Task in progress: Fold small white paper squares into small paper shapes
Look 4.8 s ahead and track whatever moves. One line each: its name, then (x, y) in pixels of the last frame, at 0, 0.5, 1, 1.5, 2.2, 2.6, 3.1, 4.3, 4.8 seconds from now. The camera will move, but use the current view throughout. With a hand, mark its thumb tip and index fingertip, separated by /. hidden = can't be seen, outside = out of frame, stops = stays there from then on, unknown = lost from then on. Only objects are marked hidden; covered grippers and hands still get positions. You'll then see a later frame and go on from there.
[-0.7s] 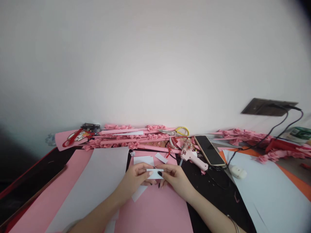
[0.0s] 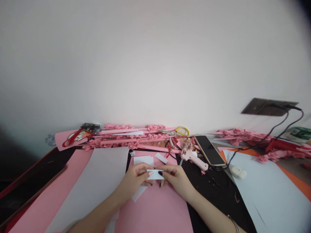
small white paper square: (155, 175) (155, 175) (155, 175) (156, 176) (156, 186) (157, 186) (156, 181) (155, 178) (156, 178)
left hand: (153, 172)/(154, 171) (154, 172)/(154, 171) (154, 173)/(154, 171) (155, 175)/(156, 173) (153, 186)/(155, 190) (155, 184)/(154, 187) (155, 178)/(156, 181) (156, 184)/(158, 173) (154, 173)/(150, 187)
right hand: (160, 173)/(154, 169) (159, 174)/(154, 170) (159, 173)/(155, 170) (159, 173)/(159, 174) (160, 182)/(160, 188) (160, 179)/(172, 185) (162, 174)/(167, 184) (161, 176)/(164, 184) (160, 173)/(162, 178)

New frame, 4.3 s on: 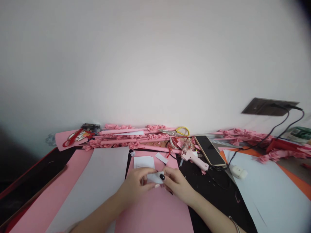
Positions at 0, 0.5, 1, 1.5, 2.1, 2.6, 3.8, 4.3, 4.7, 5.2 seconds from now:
left hand: (156, 184)/(158, 173) (154, 173)/(150, 187) (154, 173)/(158, 171) (152, 171)/(157, 166) (154, 172)/(155, 174) (154, 172)/(154, 173) (156, 175)/(154, 177) stops
right hand: (161, 176)/(165, 185) (160, 173)/(163, 178) (160, 174)/(160, 173) (164, 170)/(155, 168) (162, 173)/(156, 172) (160, 174)/(155, 172) stops

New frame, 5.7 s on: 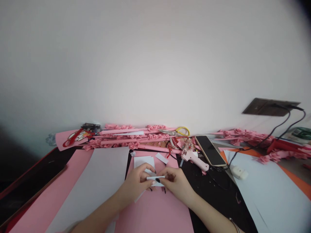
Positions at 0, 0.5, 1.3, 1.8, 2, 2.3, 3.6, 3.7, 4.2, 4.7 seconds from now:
small white paper square: (156, 181) (157, 187) (156, 182) (156, 182) (157, 178) (156, 178) (156, 171) stops
left hand: (153, 182)/(155, 175) (153, 188)/(158, 179) (154, 177)/(158, 181) (154, 176)/(144, 182) (153, 174)/(147, 174) (157, 185)/(159, 170) (153, 169)/(156, 170) (152, 169)/(156, 170) (152, 171)/(152, 178) (153, 171)/(157, 171)
right hand: (158, 179)/(157, 180) (160, 183)/(168, 187) (162, 176)/(163, 185) (162, 177)/(166, 186) (161, 173)/(168, 181) (161, 172)/(168, 182) (163, 168)/(161, 170) (164, 168)/(160, 168) (158, 178)/(157, 174) (161, 170)/(160, 173)

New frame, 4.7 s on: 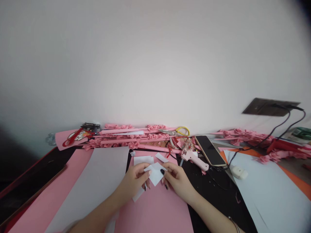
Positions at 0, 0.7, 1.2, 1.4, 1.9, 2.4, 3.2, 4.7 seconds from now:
small white paper square: (155, 173) (155, 170) (155, 167) (155, 169) (156, 171) (157, 173) (157, 174) (156, 165)
left hand: (153, 170)/(156, 171) (150, 168)/(154, 166) (150, 166)/(153, 177) (148, 165)/(150, 178) (152, 173)/(150, 181) (154, 176)/(155, 182) (151, 171)/(155, 170) (153, 168)/(155, 174)
right hand: (161, 170)/(160, 172) (165, 174)/(161, 167) (162, 173)/(164, 182) (161, 175)/(163, 187) (163, 171)/(158, 166) (161, 170)/(159, 173) (166, 172)/(161, 169) (165, 170)/(164, 182)

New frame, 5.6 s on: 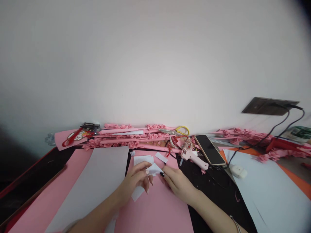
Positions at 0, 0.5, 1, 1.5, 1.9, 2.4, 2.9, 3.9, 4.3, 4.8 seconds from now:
small white paper square: (154, 170) (155, 173) (156, 171) (158, 169) (157, 174) (158, 169) (157, 178) (158, 174) (158, 171) (157, 171)
left hand: (150, 169)/(154, 171) (157, 178)/(156, 178) (152, 170)/(155, 169) (154, 172)/(154, 182) (151, 171)/(150, 185) (157, 180)/(155, 182) (152, 174)/(151, 190) (156, 173)/(154, 185) (158, 172)/(158, 180) (158, 171)/(158, 180)
right hand: (164, 176)/(163, 182) (159, 179)/(161, 185) (164, 175)/(166, 186) (166, 172)/(166, 185) (163, 177)/(166, 191) (167, 171)/(165, 185) (162, 181)/(164, 195) (160, 173)/(160, 184) (161, 171)/(160, 182) (160, 171)/(160, 181)

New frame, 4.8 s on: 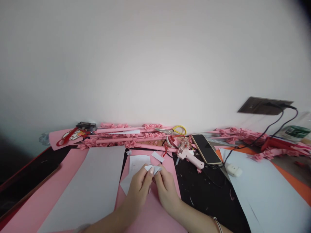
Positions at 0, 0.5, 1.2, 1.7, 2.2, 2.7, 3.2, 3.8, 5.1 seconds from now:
left hand: (153, 170)/(153, 179) (152, 170)/(153, 173) (153, 172)/(150, 165) (151, 167)/(148, 162) (149, 168)/(150, 166) (152, 173)/(153, 169) (150, 168)/(151, 170) (151, 171)/(151, 175) (150, 169)/(155, 169)
right hand: (155, 170)/(155, 180) (157, 168)/(157, 177) (158, 166)/(159, 178) (156, 168)/(159, 179) (155, 171)/(155, 173) (156, 169)/(158, 175) (157, 171)/(151, 172) (155, 172)/(150, 178) (155, 169)/(156, 174)

